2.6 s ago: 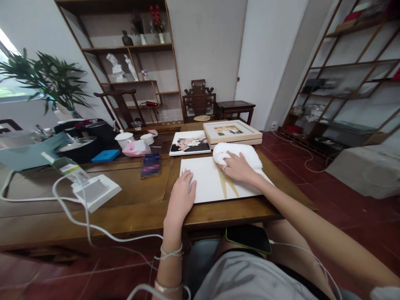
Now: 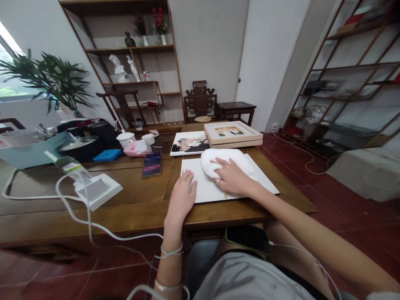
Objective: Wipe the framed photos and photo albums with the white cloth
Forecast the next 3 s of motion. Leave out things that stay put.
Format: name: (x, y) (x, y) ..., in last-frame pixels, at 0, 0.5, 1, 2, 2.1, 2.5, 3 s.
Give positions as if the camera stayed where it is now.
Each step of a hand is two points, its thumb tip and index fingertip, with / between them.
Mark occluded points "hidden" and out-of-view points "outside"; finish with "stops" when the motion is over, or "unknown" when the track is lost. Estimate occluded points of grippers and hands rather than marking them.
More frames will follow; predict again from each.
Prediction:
white cloth: (226, 165) (224, 166) (229, 182) (225, 181) (222, 177) (215, 163) (222, 160)
right hand: (216, 179)/(211, 176) (216, 183)/(212, 182) (227, 207)/(223, 210) (221, 204)/(218, 206) (218, 198)/(216, 199) (205, 179)/(200, 177) (215, 170)/(214, 171)

